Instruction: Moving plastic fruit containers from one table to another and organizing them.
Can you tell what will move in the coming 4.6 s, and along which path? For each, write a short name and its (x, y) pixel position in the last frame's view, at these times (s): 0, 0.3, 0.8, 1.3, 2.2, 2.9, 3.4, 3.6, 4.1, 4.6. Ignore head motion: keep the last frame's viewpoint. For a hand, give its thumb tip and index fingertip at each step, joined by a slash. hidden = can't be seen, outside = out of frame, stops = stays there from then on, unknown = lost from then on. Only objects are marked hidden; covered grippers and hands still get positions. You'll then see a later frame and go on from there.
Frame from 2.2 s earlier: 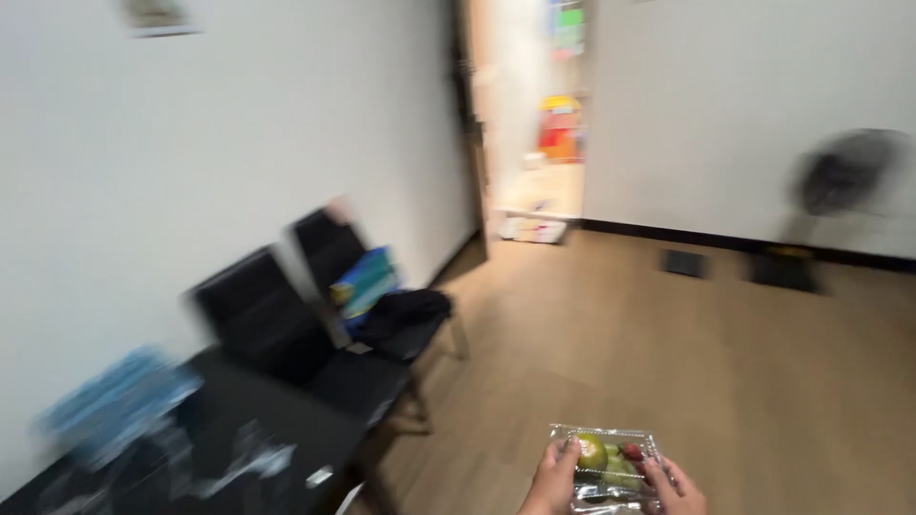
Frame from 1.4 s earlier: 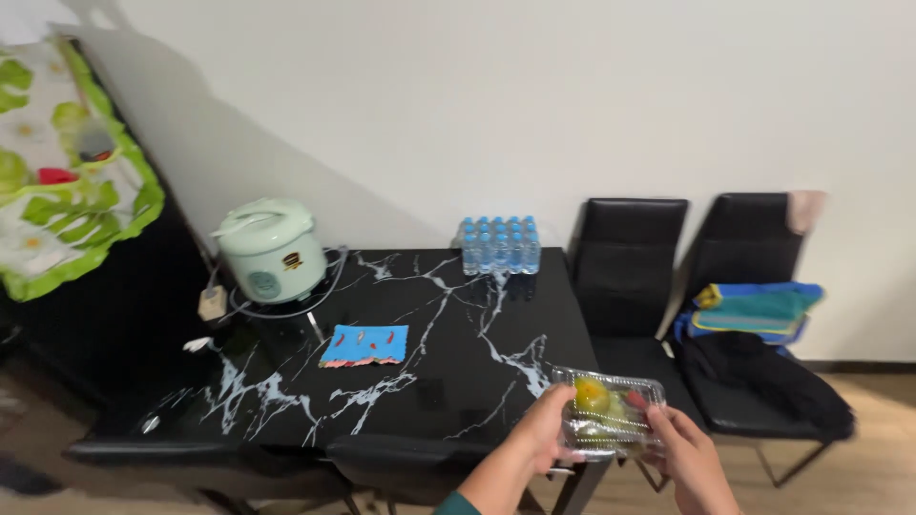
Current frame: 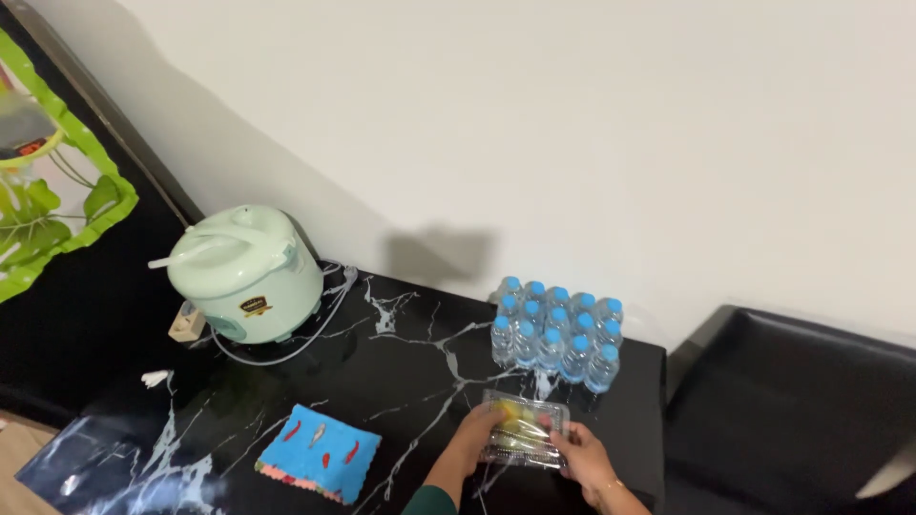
clear plastic fruit container: (525, 421) (517, 405) (479, 399) (461, 344) (466, 306) (473, 302) stops
clear plastic fruit container: (522, 449) (512, 431) (479, 426) (447, 382) (448, 332) (462, 331) stops
left hand: (502, 411)/(503, 406) (492, 399)/(492, 395) (460, 402)/(449, 410) (426, 384)/(416, 365) (444, 346)/(430, 328) (406, 361)/(388, 355) outside outside unknown
right hand: (553, 433)/(554, 430) (542, 418)/(542, 421) (503, 406)/(504, 405) (469, 349)/(492, 353) (442, 339)/(449, 313) (448, 448)/(446, 419) outside outside unknown

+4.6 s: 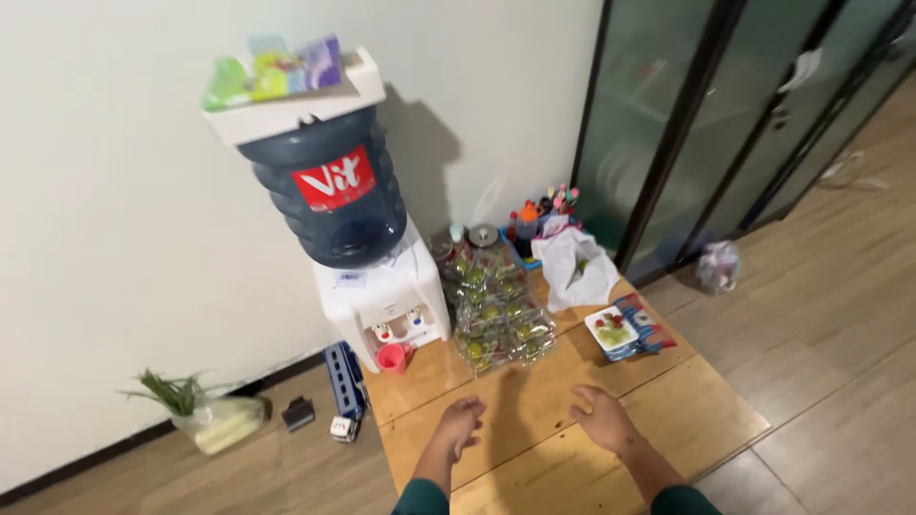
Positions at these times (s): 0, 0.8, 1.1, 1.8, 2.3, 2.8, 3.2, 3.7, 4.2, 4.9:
clear plastic fruit container: hidden (491, 352) (490, 349) (488, 381) (553, 369) outside hidden hidden hidden hidden
clear plastic fruit container: hidden (494, 366) (492, 362) (489, 397) (548, 389) outside hidden hidden hidden hidden
left hand: (485, 400)/(480, 395) (466, 351)/(471, 359) (469, 351)/(472, 354) (469, 378)/(470, 377) (531, 361)/(529, 362) outside unknown
right hand: (570, 403)/(574, 384) (510, 347)/(518, 353) (510, 345)/(507, 345) (507, 387)/(505, 382) (582, 375)/(581, 362) outside unknown

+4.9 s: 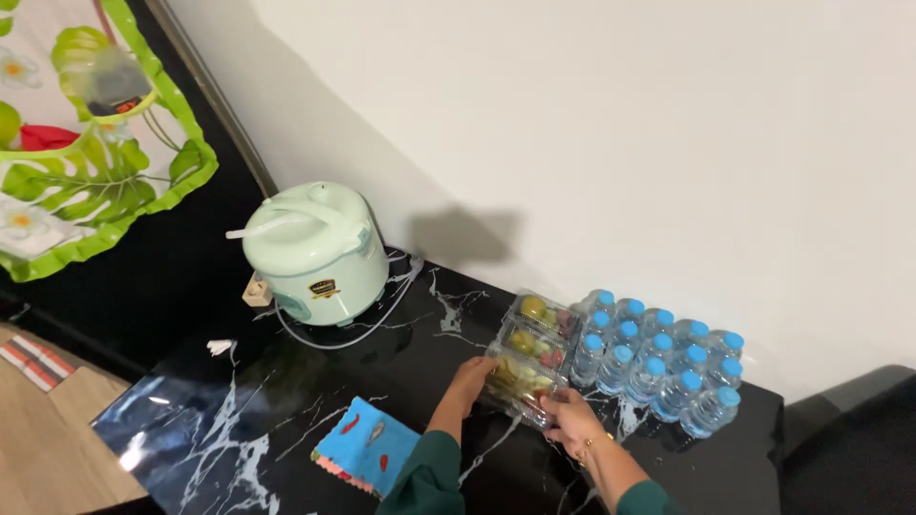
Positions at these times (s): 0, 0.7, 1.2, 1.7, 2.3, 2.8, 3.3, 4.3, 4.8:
clear plastic fruit container: (521, 378) (459, 352) (471, 311) (467, 298) (457, 305) (478, 296) (477, 297) hidden hidden
clear plastic fruit container: (517, 403) (458, 374) (456, 356) (433, 347) (416, 355) (435, 344) (466, 333) hidden hidden
left hand: (495, 360)/(498, 363) (427, 356)/(421, 362) (444, 353)/(428, 346) (422, 346)/(406, 339) (400, 353)/(383, 341) (422, 342)/(405, 334) (456, 332)/(437, 322) outside unknown
right hand: (542, 396)/(547, 391) (478, 364)/(491, 366) (481, 316)/(477, 314) (485, 299)/(491, 290) (447, 317)/(439, 290) (472, 315)/(483, 288) (488, 319)/(482, 297) outside unknown

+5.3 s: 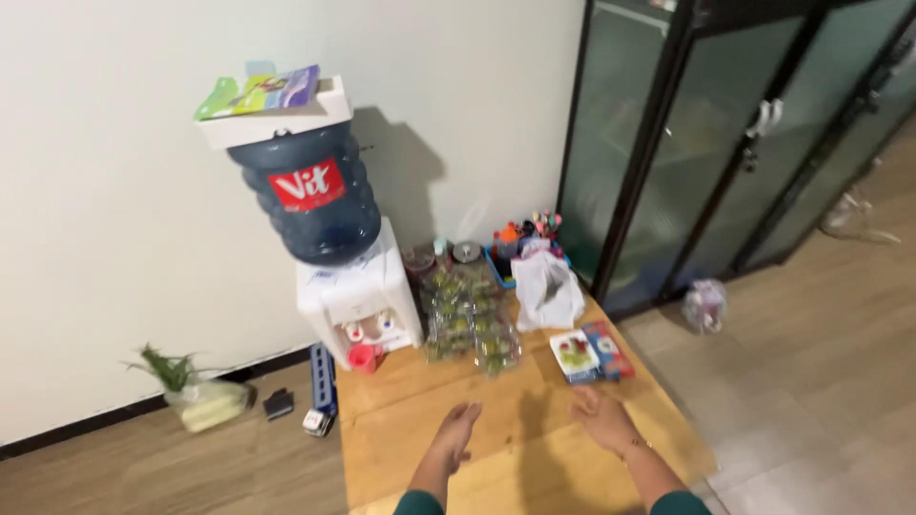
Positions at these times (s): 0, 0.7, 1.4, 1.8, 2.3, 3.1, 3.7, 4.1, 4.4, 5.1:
clear plastic fruit container: (495, 345) (495, 345) (520, 363) (596, 337) outside hidden hidden hidden hidden hidden
clear plastic fruit container: (498, 362) (498, 362) (520, 379) (590, 358) outside hidden hidden hidden hidden hidden
left hand: (478, 393)/(468, 394) (467, 333)/(466, 339) (499, 367)/(501, 369) (568, 335)/(568, 339) outside unknown
right hand: (570, 397)/(569, 373) (519, 325)/(526, 326) (538, 365)/(538, 370) (624, 350)/(620, 351) outside unknown

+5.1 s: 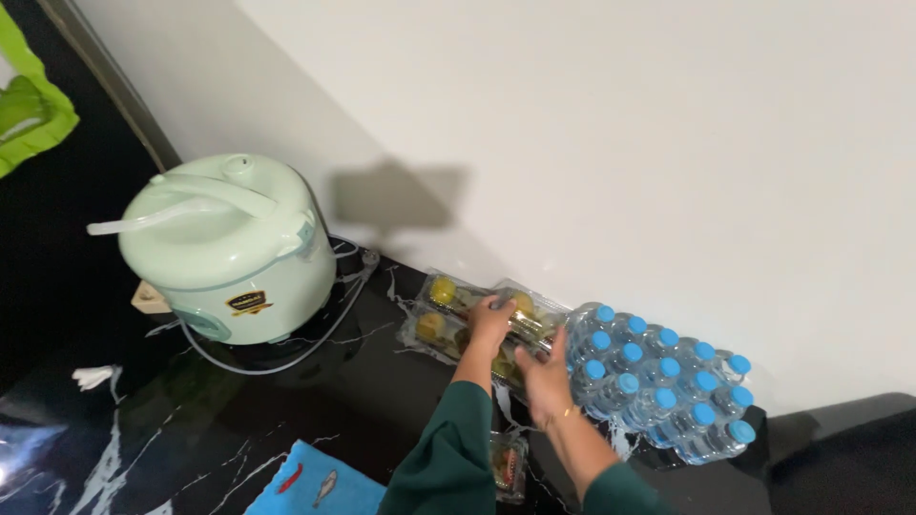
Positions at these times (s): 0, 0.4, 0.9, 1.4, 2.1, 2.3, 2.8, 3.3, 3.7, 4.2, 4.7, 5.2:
clear plastic fruit container: (507, 466) (471, 457) (482, 437) (500, 377) (501, 376) (506, 381) (525, 367) stops
left hand: (515, 300)/(500, 296) (445, 332)/(440, 328) (403, 397)/(397, 389) (459, 386)/(497, 381) (457, 390)/(486, 401) (451, 399)/(484, 397) outside unknown
right hand: (518, 350)/(560, 327) (480, 507)/(468, 424) (476, 474)/(475, 403) (494, 404)/(496, 345) (492, 429)/(501, 358) (498, 471)/(500, 397) outside unknown

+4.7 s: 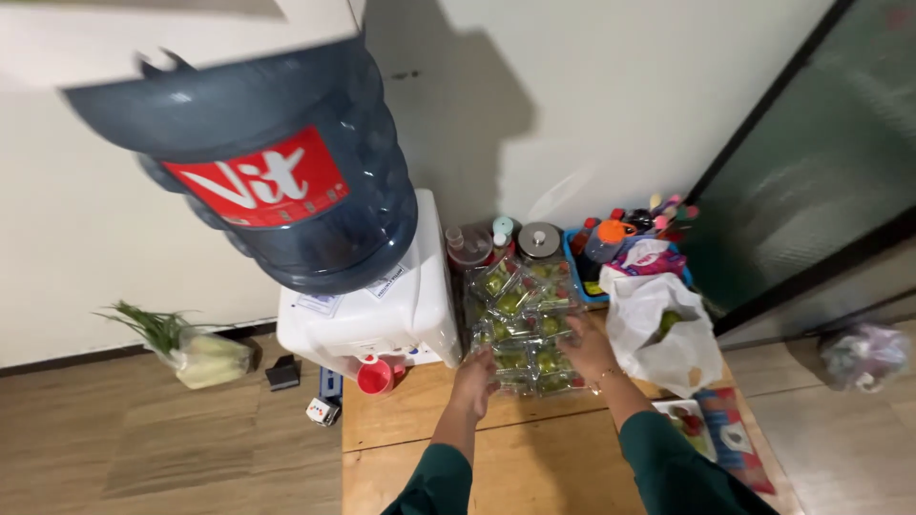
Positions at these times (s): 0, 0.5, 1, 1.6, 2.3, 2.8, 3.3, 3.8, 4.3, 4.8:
clear plastic fruit container: (517, 299) (515, 298) (512, 307) (521, 325) outside hidden hidden hidden hidden hidden
clear plastic fruit container: hidden hidden hidden (523, 344) outside hidden hidden hidden hidden hidden
left hand: (487, 351)/(493, 348) (490, 328)/(488, 319) (493, 314)/(485, 312) (501, 316)/(492, 320) (683, 483)/(668, 458) unknown
right hand: (556, 340)/(568, 318) (531, 295)/(545, 278) (518, 293)/(541, 285) (535, 318)/(544, 317) outside unknown

